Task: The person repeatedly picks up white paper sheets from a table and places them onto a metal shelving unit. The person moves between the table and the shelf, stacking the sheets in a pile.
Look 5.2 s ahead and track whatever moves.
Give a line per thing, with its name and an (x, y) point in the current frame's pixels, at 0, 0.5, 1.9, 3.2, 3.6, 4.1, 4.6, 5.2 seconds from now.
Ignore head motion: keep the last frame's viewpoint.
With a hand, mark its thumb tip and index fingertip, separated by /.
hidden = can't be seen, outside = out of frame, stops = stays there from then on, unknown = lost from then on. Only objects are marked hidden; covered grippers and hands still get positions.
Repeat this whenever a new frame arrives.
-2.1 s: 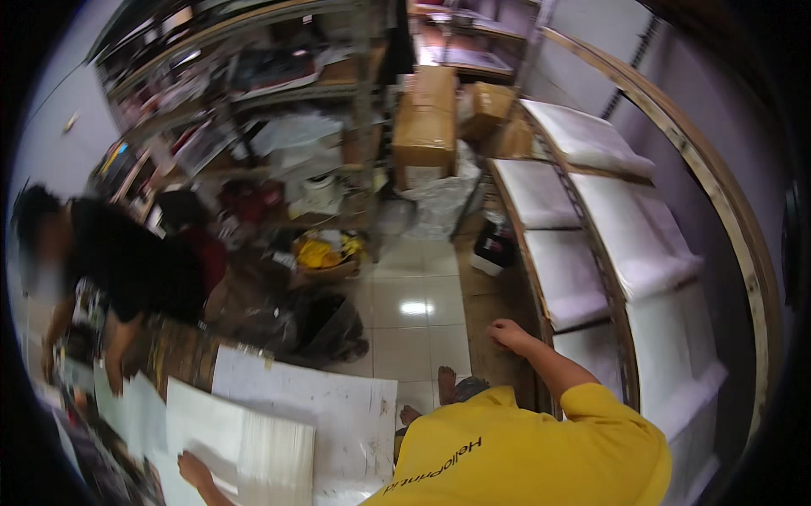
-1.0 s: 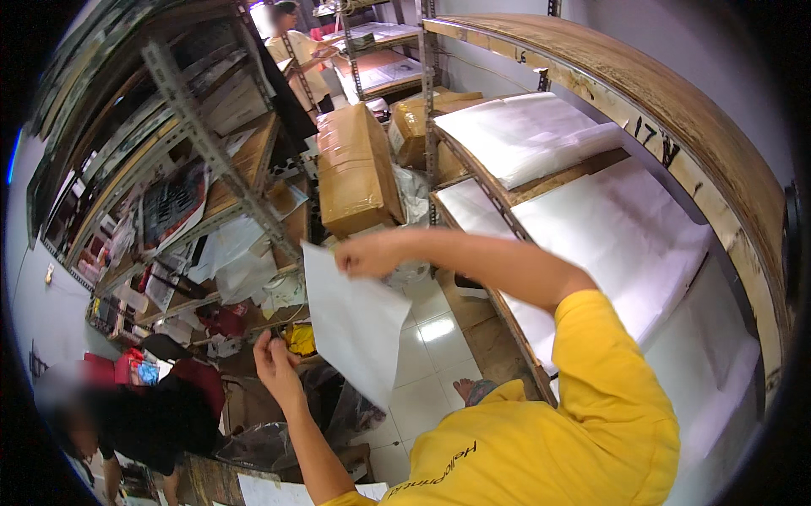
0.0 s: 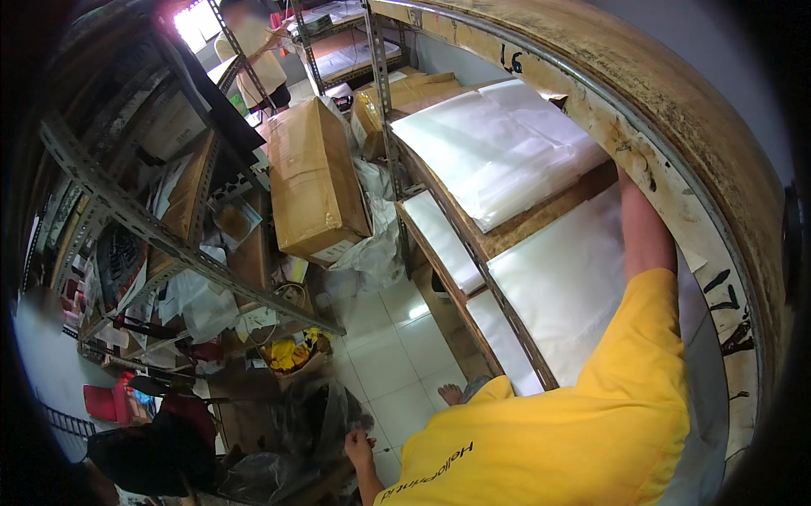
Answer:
translucent white sheet: hidden hidden hidden outside (298, 489) (335, 338) (465, 98) (504, 134)
left hand: (360, 432)/(361, 431) (362, 435)/(364, 435) outside outside (277, 436)/(268, 431) (295, 424)/(295, 417) (342, 427)/(344, 423) (350, 421)/(350, 417)
right hand: (610, 128)/(613, 128) (605, 125)/(609, 125) (410, 405)/(412, 401) (348, 447)/(354, 443) (313, 479)/(303, 470) (348, 295)/(340, 279) (546, 107)/(548, 104) (531, 149)/(536, 148)

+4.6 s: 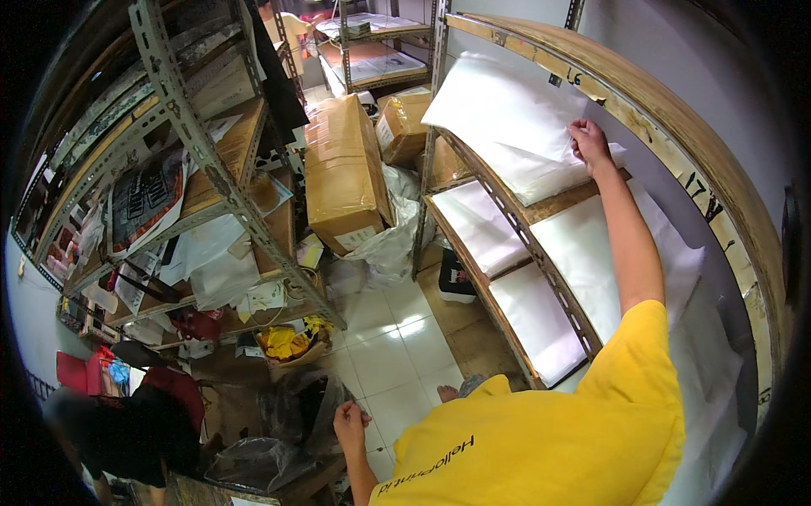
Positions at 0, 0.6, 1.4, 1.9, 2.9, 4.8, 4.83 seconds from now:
translucent white sheet: (504, 114) (530, 147) (504, 176) stops
translucent white sheet: hidden hidden hidden outside outside (403, 428) (406, 423)
left hand: (355, 407)/(354, 404) (365, 400)/(363, 397) (349, 444)/(343, 437) outside (224, 500)/(216, 491) outside outside
right hand: (567, 128)/(569, 126) (551, 160)/(555, 160) (485, 155)/(484, 158) (403, 405)/(404, 404) (335, 444)/(333, 439) (422, 386)/(426, 386) (425, 385)/(429, 386)

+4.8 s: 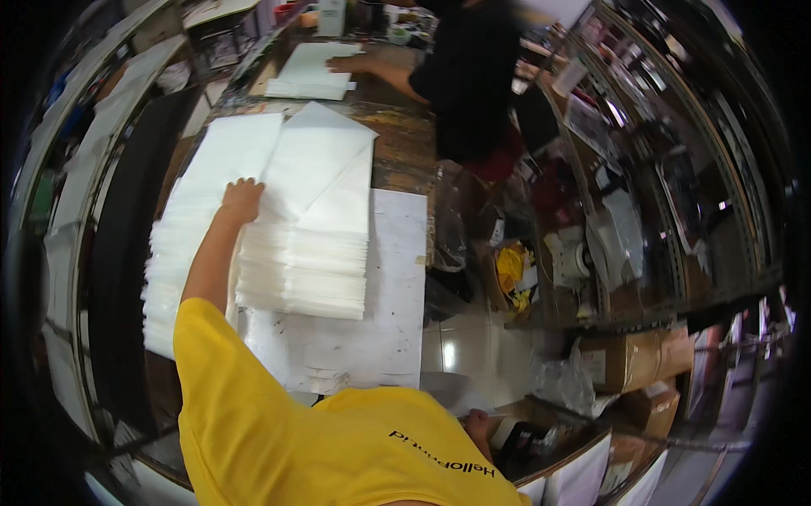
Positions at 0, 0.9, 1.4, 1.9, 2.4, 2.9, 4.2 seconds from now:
translucent white sheet: (450, 391) (545, 409) (582, 463) (553, 487) (554, 486) (584, 469) (584, 469)
translucent white sheet: (310, 154) (489, 257) (499, 350) (496, 380) (489, 380) (475, 386) (451, 396)
left hand: (252, 200)/(257, 188) (472, 292)/(493, 283) (489, 362)/(498, 354) (486, 375)/(495, 369) (478, 378)/(482, 373) (470, 410)/(467, 405) (260, 190)/(263, 163)
right hand: (471, 408)/(467, 410) (546, 420)/(550, 416) outside outside outside (498, 420)/(504, 407) (474, 411)/(485, 404)

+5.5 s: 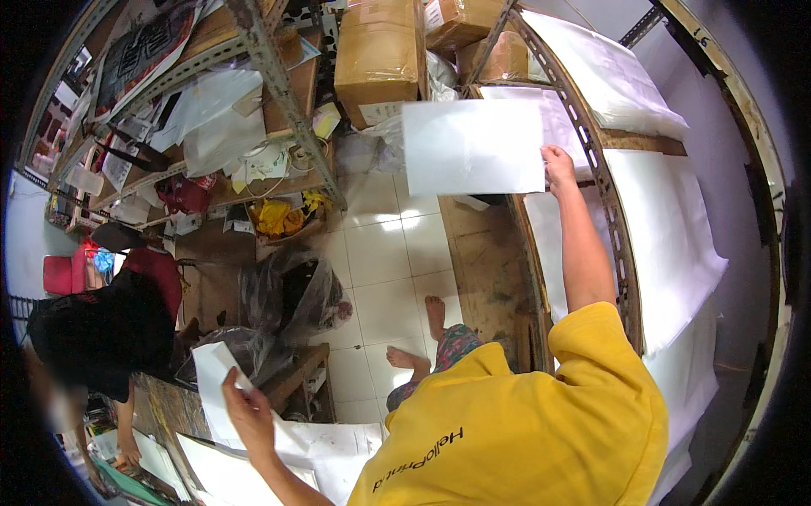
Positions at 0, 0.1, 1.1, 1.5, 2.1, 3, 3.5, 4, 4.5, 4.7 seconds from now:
translucent white sheet: (473, 147) (488, 132) (543, 155) stops
translucent white sheet: (221, 390) (237, 382) (369, 321) (412, 356) (385, 327) (413, 342) (448, 335) (553, 211) (580, 251) (580, 254)
translucent white sheet: hidden hidden hidden hidden hidden (205, 475) (222, 436) (388, 374) (435, 367) (436, 370)
left hand: (251, 396)/(236, 372) (269, 392)/(249, 363) (357, 351)/(347, 333) (382, 318)/(373, 305) (338, 445)/(323, 427) (244, 505)/(241, 501) (265, 469)/(252, 452) (402, 422)/(398, 400) (419, 407)/(419, 386) (417, 404)/(416, 390)
right hand: (540, 149)/(538, 150) (550, 149)/(549, 149) (559, 173)/(558, 176) (411, 337)/(406, 320) (415, 318)/(412, 309) (441, 332)/(441, 323) (472, 310)/(470, 304) (613, 253)/(614, 253) (646, 279)/(643, 283) (646, 283)/(645, 285)

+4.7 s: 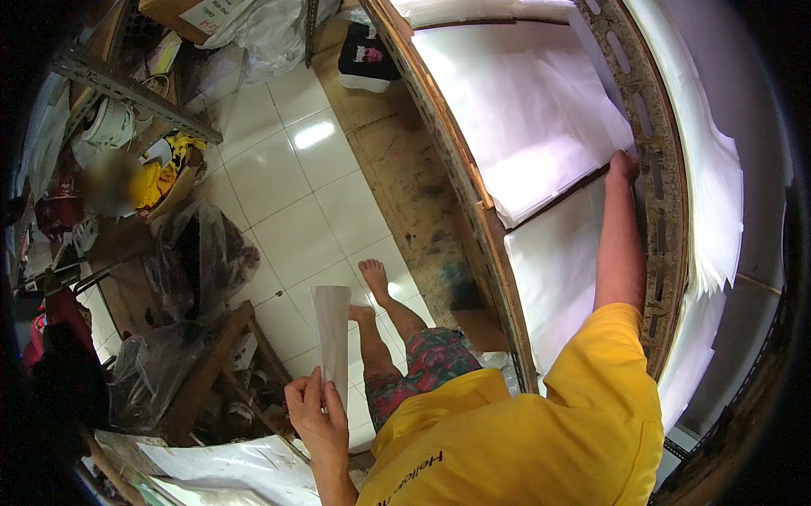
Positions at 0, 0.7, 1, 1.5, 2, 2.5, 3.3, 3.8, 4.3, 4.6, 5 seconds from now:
translucent white sheet: (332, 335) (332, 356) (327, 378) (418, 106) (491, 110) (516, 118) stops
translucent white sheet: hidden hidden hidden hidden hidden hidden outside outside outside (421, 461) (528, 344)
left hand: (327, 387)/(316, 369) (344, 376)/(339, 372) (350, 384)/(340, 380) (362, 402)/(351, 393) (367, 397)/(355, 386) (371, 410)/(358, 401) outside outside (357, 492)/(344, 487) (449, 479)/(441, 473) (425, 452)/(416, 444)
right hand: (619, 150)/(617, 152) (388, 302)/(375, 273) (333, 370)/(335, 360) (513, 113)/(516, 108) (537, 155)/(530, 159) (541, 161)/(543, 162) (366, 291)/(365, 289) (376, 364)/(374, 356) (392, 485)/(396, 479) (487, 419)/(489, 410) (608, 301)/(607, 290)

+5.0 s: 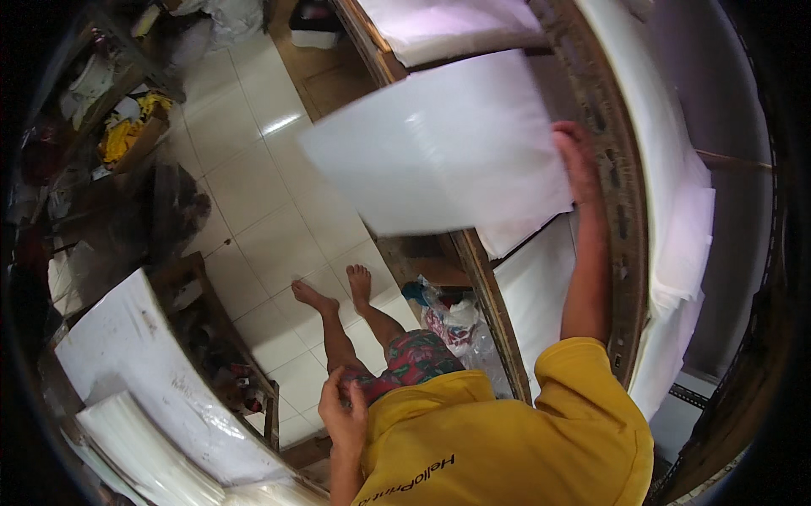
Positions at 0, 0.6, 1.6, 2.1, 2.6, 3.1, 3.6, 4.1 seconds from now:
translucent white sheet: (437, 149) (510, 149) (534, 159) stops
translucent white sheet: hidden hidden hidden (133, 494) outside (279, 452) (386, 423) (435, 186)
translucent white sheet: hidden hidden hidden hidden hidden outside (134, 469) hidden
left hand: (354, 383)/(342, 370) (355, 373)/(346, 362) (359, 414)/(340, 400) outside outside outside/(172, 505) (197, 500)/(189, 495) outside
right hand: (553, 139)/(550, 130) (608, 173)/(606, 177) (584, 151)/(582, 151) (385, 226)/(380, 220) (336, 393)/(318, 373) (437, 430)/(427, 424) (433, 354)/(427, 336) (524, 163)/(529, 154)

